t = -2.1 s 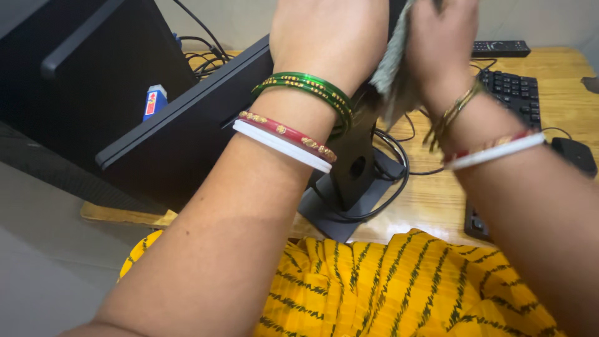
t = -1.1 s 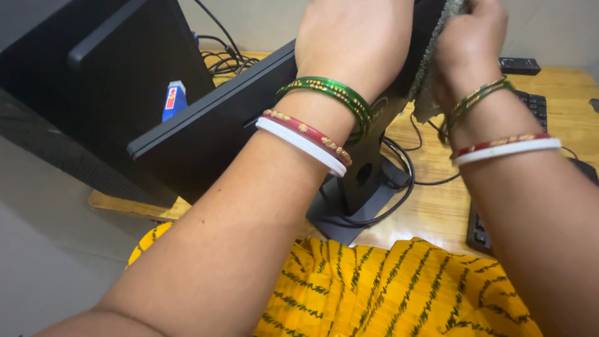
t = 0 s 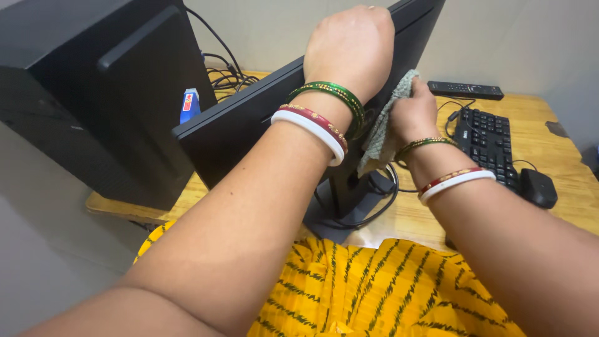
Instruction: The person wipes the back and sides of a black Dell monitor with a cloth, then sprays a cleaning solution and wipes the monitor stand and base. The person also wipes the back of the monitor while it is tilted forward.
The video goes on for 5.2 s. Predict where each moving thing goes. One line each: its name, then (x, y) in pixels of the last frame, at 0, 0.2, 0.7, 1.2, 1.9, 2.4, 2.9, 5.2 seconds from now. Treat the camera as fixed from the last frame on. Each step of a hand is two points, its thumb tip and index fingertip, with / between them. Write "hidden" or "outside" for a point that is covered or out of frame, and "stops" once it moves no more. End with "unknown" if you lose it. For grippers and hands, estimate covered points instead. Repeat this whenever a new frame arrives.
grey-green cleaning cloth: (384, 126) (384, 100) (377, 123) (377, 97) (357, 139) (355, 138) (366, 123) hidden
right hand: (402, 99)/(411, 71) (395, 89)/(407, 55) (391, 107)/(406, 69) (372, 107)/(388, 52) (369, 122)/(389, 84) (359, 130)/(381, 80) (374, 122)/(403, 73) unknown

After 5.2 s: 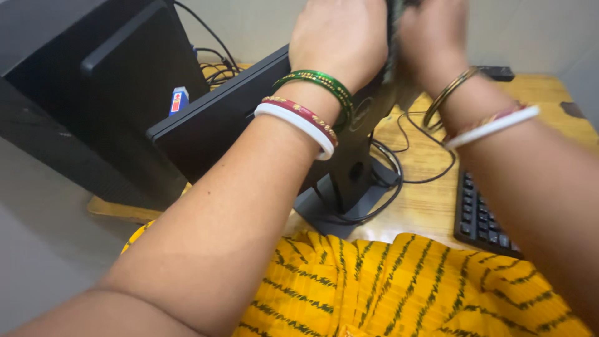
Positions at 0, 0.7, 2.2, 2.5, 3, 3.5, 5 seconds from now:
grey-green cleaning cloth: hidden (412, 52) (398, 117) (416, 59) (399, 72) (390, 70) (414, 113)
black Dell monitor: (299, 98) (313, 104) hidden (303, 96) (305, 98) (304, 102) (326, 128)

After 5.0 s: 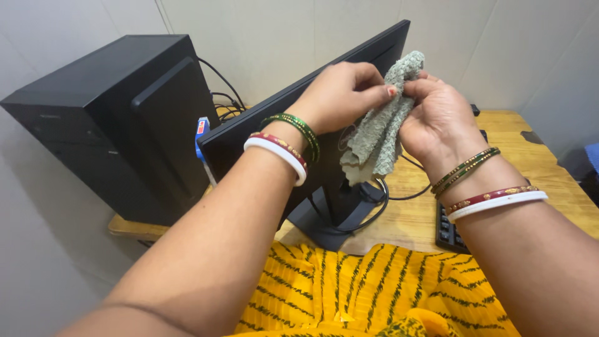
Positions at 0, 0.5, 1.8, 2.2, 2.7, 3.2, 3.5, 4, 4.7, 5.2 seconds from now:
grey-green cleaning cloth: (381, 122) (378, 132) (392, 139) (390, 141) (354, 146) (381, 170) (381, 151) (374, 134) (361, 161) (384, 152)
left hand: (391, 95)/(378, 96) (391, 94)/(373, 99) (378, 106)/(376, 108) (370, 100)/(368, 110) (374, 95)/(374, 82) (377, 95)/(378, 76) (388, 89)/(395, 106) (377, 81)/(388, 91) (379, 91)/(370, 104) (358, 64)/(343, 52)
right hand: (411, 83)/(414, 69) (409, 85)/(408, 71) (422, 59)/(428, 59) (423, 71)/(427, 71) (393, 109)/(397, 79) (380, 109)/(370, 115) (398, 87)/(382, 94) (406, 100)/(414, 84) (376, 118)/(360, 128) (395, 109)/(388, 110)

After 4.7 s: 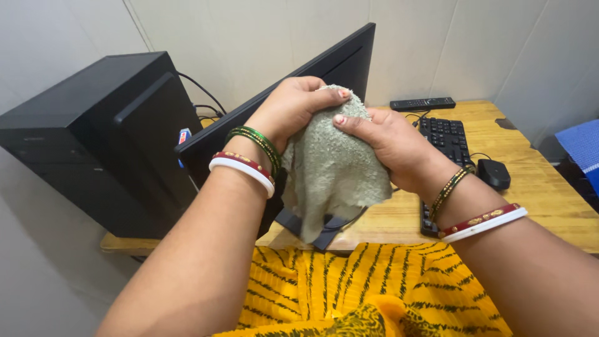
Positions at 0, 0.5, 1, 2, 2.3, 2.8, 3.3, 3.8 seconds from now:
grey-green cleaning cloth: (334, 159) (356, 149) (325, 107) (353, 70) (343, 74) (349, 91) (356, 65) (320, 89)
black Dell monitor: (288, 133) (289, 133) (290, 130) (283, 124) (281, 126) (279, 121) (280, 123) (286, 125)
left hand: (344, 91)/(338, 104) (325, 66)/(310, 56) (303, 51)/(308, 51) (315, 42)/(312, 50) (320, 38)/(313, 48) (323, 44)/(316, 55) (325, 43)/(320, 53) (316, 38)/(313, 45)
right hand: (343, 117)/(330, 127) (362, 108)/(356, 108) (321, 107)/(322, 103) (349, 63)/(352, 46) (321, 101)/(318, 84) (353, 58)/(352, 52) (362, 66)/(361, 53) (305, 122)/(303, 106)

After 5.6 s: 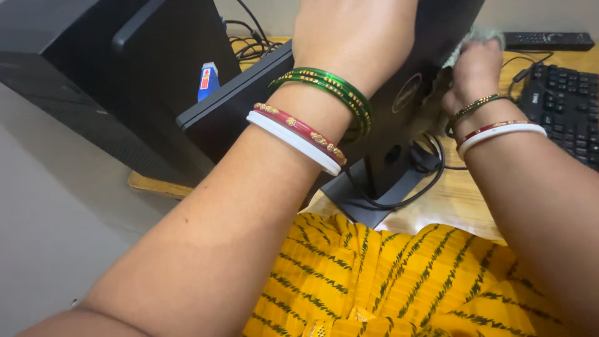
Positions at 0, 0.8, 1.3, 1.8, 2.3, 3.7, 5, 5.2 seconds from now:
grey-green cleaning cloth: (447, 75) (442, 82) (420, 112) (371, 157) (345, 154) (358, 145) (360, 140) (372, 129)
right hand: (471, 38)/(470, 32) (380, 86)/(393, 44) (471, 36)/(451, 37) (400, 109)/(386, 118) (349, 136)/(369, 91) (334, 139)/(361, 89) (327, 160)/(341, 116) (367, 114)/(387, 67)

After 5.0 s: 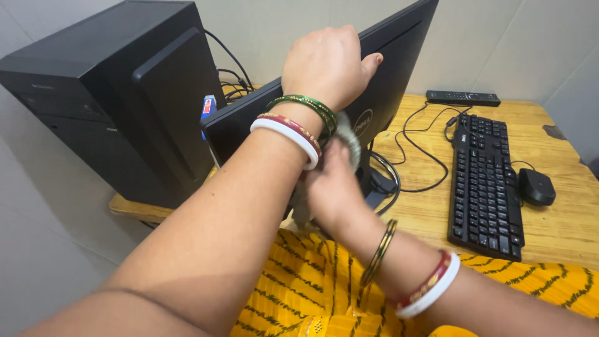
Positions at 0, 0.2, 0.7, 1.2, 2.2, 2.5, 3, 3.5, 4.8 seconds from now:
grey-green cleaning cloth: (335, 150) (344, 142) (344, 142) (349, 139) (356, 137) (332, 158) (345, 143) (369, 157) (347, 201)
black Dell monitor: (325, 110) (323, 111) (328, 107) (326, 109) (324, 110) (324, 107) (322, 110) (318, 114) (314, 123)
left hand: (379, 56)/(346, 52) (378, 59)/(346, 56) (381, 56)/(348, 52) (380, 60)/(346, 56) (380, 61)/(346, 57) (377, 57)/(345, 55) (379, 60)/(345, 58) (377, 63)/(347, 59) (390, 129)/(370, 105)
right hand: (311, 165)/(320, 133) (339, 130)/(352, 97) (330, 162)/(341, 130) (335, 149)/(348, 123) (342, 142)/(357, 115) (309, 201)/(312, 168) (335, 170)/(351, 141) (363, 139)/(374, 123) (371, 175)/(366, 162)

